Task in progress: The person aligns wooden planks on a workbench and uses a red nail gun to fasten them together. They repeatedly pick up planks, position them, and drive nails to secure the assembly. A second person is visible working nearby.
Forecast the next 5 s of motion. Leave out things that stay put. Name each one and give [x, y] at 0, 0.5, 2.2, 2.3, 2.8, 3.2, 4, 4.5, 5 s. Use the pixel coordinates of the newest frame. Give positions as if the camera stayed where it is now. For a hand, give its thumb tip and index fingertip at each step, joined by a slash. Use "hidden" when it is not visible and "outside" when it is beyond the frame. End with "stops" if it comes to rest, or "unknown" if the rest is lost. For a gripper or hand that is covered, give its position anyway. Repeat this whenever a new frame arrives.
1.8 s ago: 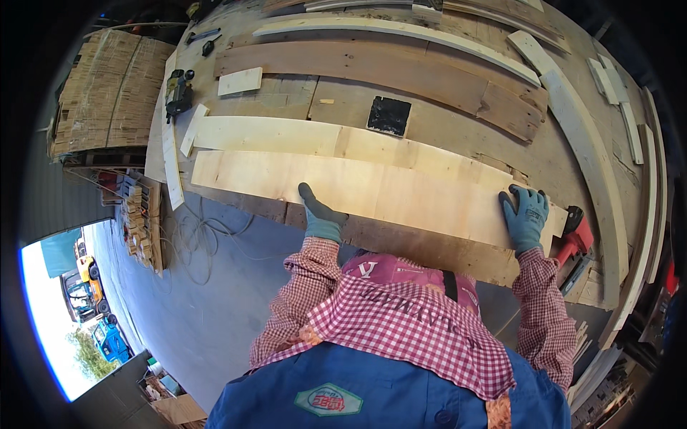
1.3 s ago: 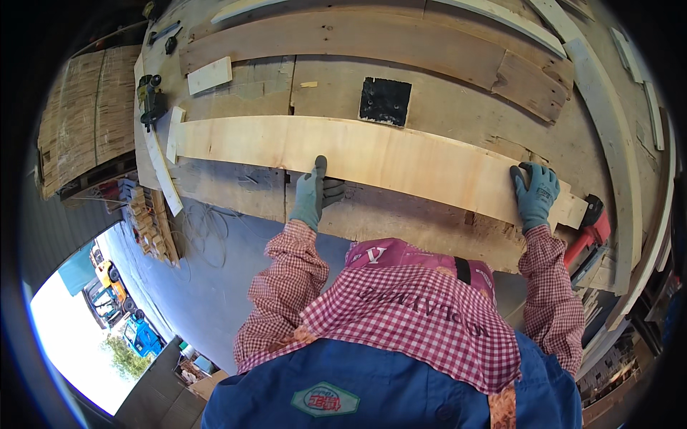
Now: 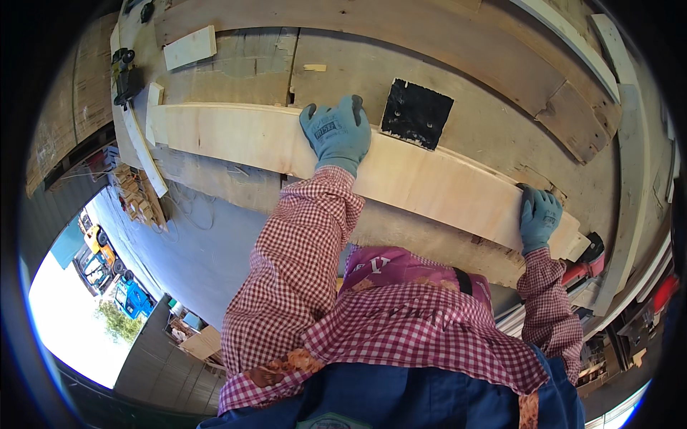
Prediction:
long curved pinkish plywood strip: [370, 164] [374, 161] [367, 144] [367, 144] [378, 154] [379, 170] [386, 153] [378, 229] [492, 129]
left hand: [358, 107]/[357, 104] [361, 102]/[360, 90] [369, 190]/[369, 118] [368, 190]/[368, 118] [370, 116]/[357, 93] [363, 103]/[355, 89] [319, 120]/[287, 96] [300, 242]/[320, 215] [454, 228]/[455, 186]
right hand: [525, 200]/[528, 187] [529, 197]/[531, 177] [427, 117]/[451, 68] [431, 126]/[457, 75] [449, 162]/[462, 138] [448, 169]/[459, 144] [457, 220]/[458, 162] [427, 306]/[432, 275] [534, 284]/[572, 257]

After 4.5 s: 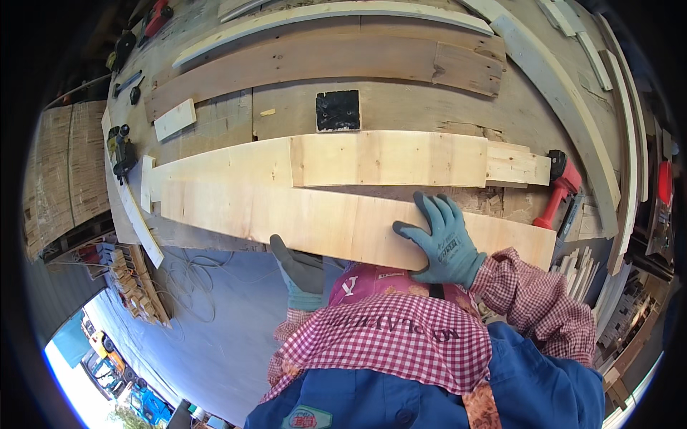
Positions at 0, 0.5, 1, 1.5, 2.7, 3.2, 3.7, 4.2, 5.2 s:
long curved pinkish plywood strip: [349, 226] [389, 94] [358, 26] [401, 28] stops
long pale knotty wooden plank: [327, 159] [327, 159] [327, 159] [319, 159] [344, 171] [336, 172] [326, 171] [320, 168] [339, 163]
left hand: [278, 239]/[294, 223] [389, 163]/[374, 133] [356, 205]/[323, 192] [316, 181]/[316, 186] [295, 196]/[300, 196] [289, 193]/[295, 195] [267, 194]/[274, 190] [263, 192]/[271, 187] [281, 226]/[281, 222]
right hand: [416, 269]/[399, 223] [499, 191]/[505, 137] [493, 91]/[485, 55] [468, 185]/[454, 133] [497, 213]/[488, 165] [490, 204]/[480, 159] [485, 201]/[465, 150] [483, 199]/[463, 150] [480, 191]/[495, 168]

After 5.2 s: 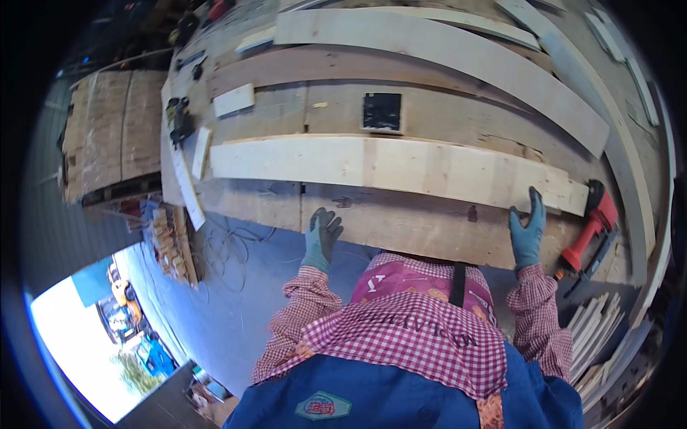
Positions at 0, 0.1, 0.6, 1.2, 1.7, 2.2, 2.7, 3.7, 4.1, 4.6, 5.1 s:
long pale knotty wooden plank: [381, 163] [381, 163] [381, 163] [360, 161] [360, 162] [365, 156] [367, 157] [383, 153] stops
left hand: [318, 212]/[320, 209] [303, 223]/[305, 220] [236, 199]/[248, 198] [230, 176]/[242, 175] [227, 174]/[240, 174] [227, 167]/[239, 168] [224, 165]/[238, 168] [222, 176]/[232, 176] [237, 199]/[225, 174] [371, 225]/[384, 184] [441, 198]/[481, 154]
right hand: [512, 210]/[530, 189] [508, 206]/[523, 185] [306, 169]/[302, 146] [238, 154]/[241, 144] [236, 151]/[238, 144] [234, 145]/[241, 140] [235, 144]/[241, 140] [228, 139]/[231, 127] [273, 194]/[274, 176] [420, 295]/[438, 283] [423, 315]/[438, 307]

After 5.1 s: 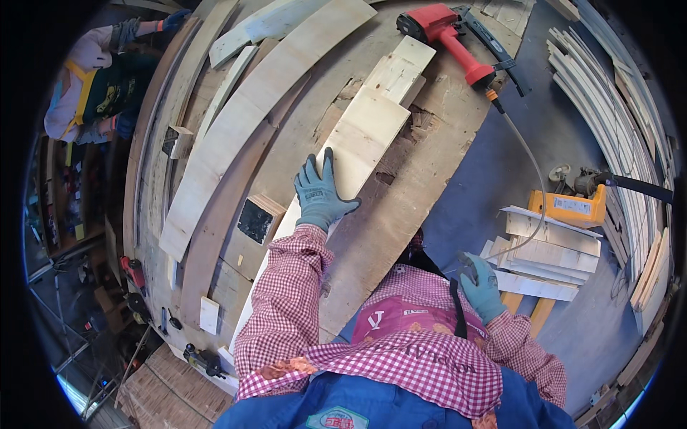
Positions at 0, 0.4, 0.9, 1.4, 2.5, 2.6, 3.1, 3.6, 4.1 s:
long pale knotty wooden plank: [298, 214] [298, 214] [307, 246] [313, 242] [301, 247] [299, 253] [301, 249] [290, 256] [293, 254]
red pneumatic nail gun: [451, 39] [451, 39] [451, 39] [451, 39] [451, 39] [451, 39] [451, 38] [452, 41] [511, 90]
left hand: [355, 204]/[325, 148] [358, 203]/[323, 151] [328, 165]/[321, 161] [322, 171]/[320, 160] [348, 131]/[340, 128] [352, 134]/[342, 131] [353, 131]/[342, 128] [347, 129]/[339, 128] [342, 122]/[338, 135]
right hand: [465, 274]/[465, 254] [442, 245]/[441, 230] [362, 190]/[365, 189] [362, 196]/[365, 191] [409, 31]/[397, 28] [384, 24]/[373, 22] [457, 62]/[460, 33] [454, 60]/[468, 31] [523, 114]/[519, 117]

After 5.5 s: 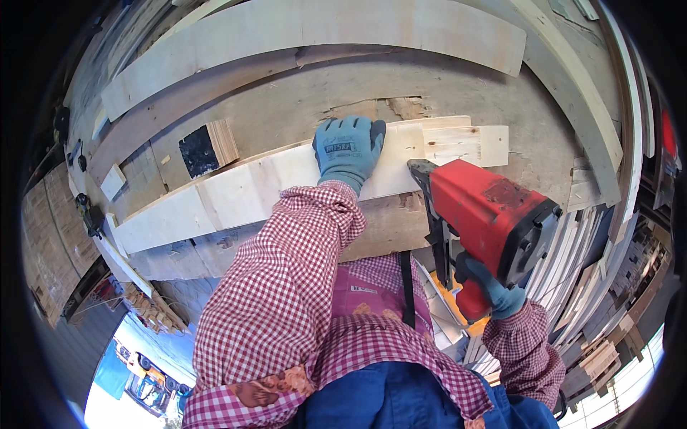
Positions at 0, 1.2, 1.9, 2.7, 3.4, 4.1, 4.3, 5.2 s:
long pale knotty wooden plank: [220, 204] [213, 205] [179, 216] [147, 235] [124, 236] [102, 246] stops
red pneumatic nail gun: [483, 223] [339, 231] [235, 235] [215, 279] [172, 262] [131, 269] [121, 261] [152, 262]
left hand: [379, 129]/[365, 130] [187, 185]/[184, 181] [193, 182]/[189, 179] [184, 188]/[176, 174] [158, 204]/[158, 197] [134, 240]/[121, 234] [138, 239]/[140, 227] [139, 242]/[144, 231]
right hand: [467, 268]/[470, 246] [328, 290]/[332, 292] [239, 279]/[240, 281] [214, 313]/[217, 317] [178, 295]/[178, 298] [137, 289]/[142, 298] [126, 282]/[131, 286] [152, 292]/[155, 279]

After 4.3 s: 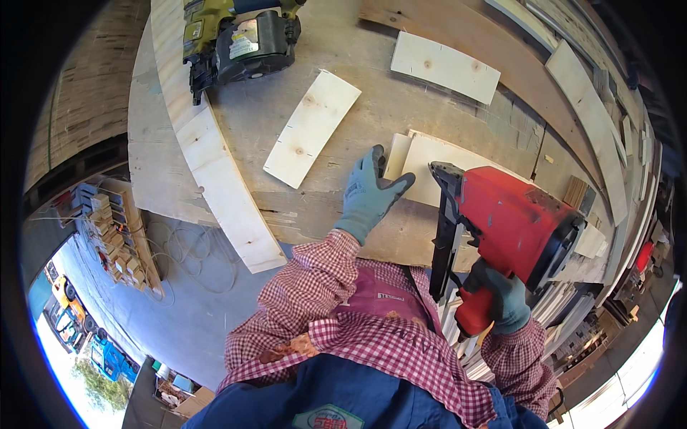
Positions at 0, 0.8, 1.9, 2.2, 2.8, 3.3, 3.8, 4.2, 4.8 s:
red pneumatic nail gun: [505, 231] [480, 242] [476, 245] [471, 248] [522, 264] [508, 258] [480, 330] [484, 355] [562, 326]
left hand: [408, 178]/[378, 153] [407, 184]/[381, 165] [400, 203]/[404, 123] [404, 199]/[408, 119] [395, 199]/[402, 118] [391, 196]/[396, 115] [367, 179]/[378, 116] [470, 270]/[494, 240] [567, 259]/[580, 242]
right hand: [484, 269]/[476, 277] [448, 288]/[453, 266] [445, 281]/[457, 256] [440, 289]/[452, 258] [495, 288]/[487, 291] [483, 283]/[487, 268] [464, 349]/[474, 336] [475, 363]/[473, 359] [558, 336]/[555, 331]

